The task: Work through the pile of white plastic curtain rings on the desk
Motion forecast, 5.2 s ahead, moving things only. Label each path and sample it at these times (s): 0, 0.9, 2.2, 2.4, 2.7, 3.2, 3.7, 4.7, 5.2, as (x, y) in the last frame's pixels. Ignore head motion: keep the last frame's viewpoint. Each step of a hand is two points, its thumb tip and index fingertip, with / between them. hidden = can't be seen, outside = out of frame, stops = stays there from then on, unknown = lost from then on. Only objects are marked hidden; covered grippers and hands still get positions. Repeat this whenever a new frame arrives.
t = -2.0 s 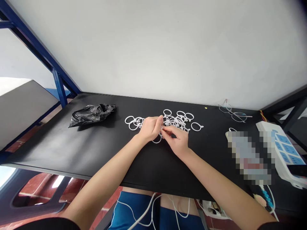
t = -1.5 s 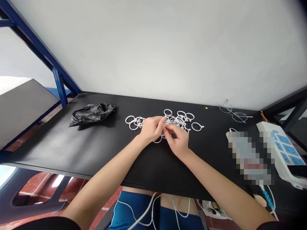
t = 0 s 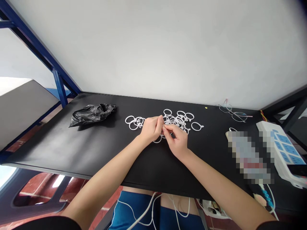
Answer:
left hand: (162, 116)/(162, 127) (165, 118)/(163, 126) (149, 115)/(152, 114) (150, 114)/(152, 114) (149, 113)/(151, 113) (149, 114)/(151, 113) stops

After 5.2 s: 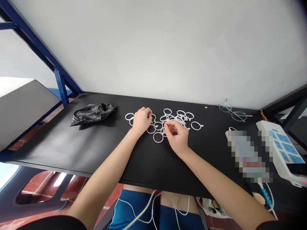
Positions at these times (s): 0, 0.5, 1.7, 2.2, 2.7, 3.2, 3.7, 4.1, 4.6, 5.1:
white plastic curtain ring: (152, 118) (153, 117) (165, 118) (165, 118) (166, 120) (165, 120) (166, 122) (165, 123) (164, 123) (166, 121)
left hand: (149, 115)/(152, 114) (150, 114)/(152, 114) (165, 115)/(167, 113) (163, 114)/(166, 111) (165, 117)/(168, 114) (164, 115)/(163, 121) (166, 119)/(165, 121) (165, 118)/(160, 128) (163, 117)/(157, 128) (165, 117)/(165, 122)

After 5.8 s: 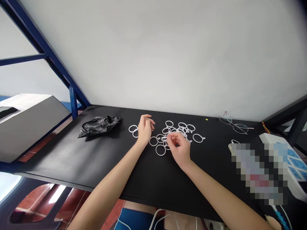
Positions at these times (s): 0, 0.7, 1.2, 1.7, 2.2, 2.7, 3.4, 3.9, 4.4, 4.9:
white plastic curtain ring: hidden hidden hidden (155, 130) (156, 128) (165, 131) (169, 136) (172, 134) (169, 137) (170, 139)
left hand: (149, 121)/(151, 117) (151, 132)/(160, 129) (149, 131)/(158, 127) (153, 128)/(157, 127) (154, 124)/(158, 124) (167, 128)/(165, 128) (167, 133)/(167, 134) (167, 126)/(165, 133) (166, 126)/(159, 137) (166, 126)/(160, 138)
right hand: (169, 137)/(169, 139) (169, 137)/(169, 138) (169, 137)/(169, 138) (169, 137)/(169, 138) (169, 137)/(169, 138) (166, 139)/(166, 130) (164, 140)/(169, 130) (170, 137)/(171, 129) (168, 139)/(166, 135) (165, 141)/(165, 135)

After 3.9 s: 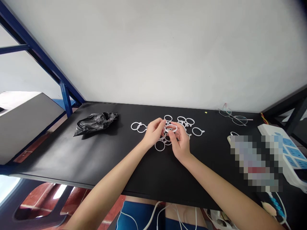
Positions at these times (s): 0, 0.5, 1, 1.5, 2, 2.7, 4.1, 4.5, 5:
white plastic curtain ring: (171, 128) (169, 132) (169, 134) (172, 138) (173, 137) (173, 138) (175, 135) (174, 134) (171, 133)
left hand: (166, 121)/(163, 128) (164, 121)/(158, 133) (165, 121)/(158, 133) (167, 125)/(161, 137) (166, 125)/(162, 137) (171, 126)/(161, 137) (174, 129)/(167, 135) (173, 129)/(167, 133) (171, 127)/(167, 131)
right hand: (170, 132)/(170, 123) (167, 134)/(165, 130) (164, 136)/(164, 130) (165, 137)/(165, 137) (166, 135)/(166, 138) (167, 136)/(165, 138) (167, 134)/(171, 130) (166, 135)/(170, 129) (166, 135)/(169, 127)

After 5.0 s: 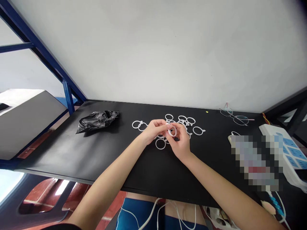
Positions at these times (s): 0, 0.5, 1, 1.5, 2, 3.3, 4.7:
white plastic curtain ring: (172, 131) (170, 126) (165, 122) (164, 119) (169, 123) hidden hidden
white plastic curtain ring: (143, 127) (143, 127) (143, 127) (143, 127) (143, 127) hidden (142, 120)
white plastic curtain ring: (137, 125) (137, 125) (137, 125) (137, 125) (137, 125) hidden (141, 117)
left hand: (172, 126)/(168, 129) (169, 122)/(165, 127) (167, 116)/(166, 126) (170, 120)/(168, 127) (171, 126)/(170, 125) (151, 120)/(145, 114) (135, 109)/(140, 110)

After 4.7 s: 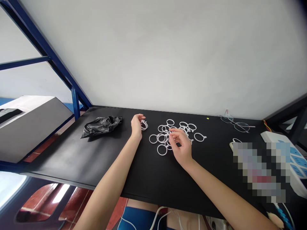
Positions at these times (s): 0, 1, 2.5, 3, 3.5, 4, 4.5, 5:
white plastic curtain ring: (144, 126) (145, 123) (162, 134) (164, 132) (167, 129) (169, 131) (171, 133) (171, 134)
left hand: (138, 115)/(142, 116) (144, 127)/(148, 118) (164, 131)/(165, 127) (165, 129)/(166, 126) (165, 126)/(166, 123) (169, 134)/(169, 128) (169, 138)/(171, 133) (170, 137)/(171, 133)
right hand: (171, 137)/(169, 137) (170, 137)/(169, 136) (166, 139)/(164, 138) (168, 138)/(165, 135) (171, 135)/(169, 133) (171, 135)/(172, 135) (173, 136)/(173, 145) (173, 136)/(173, 145)

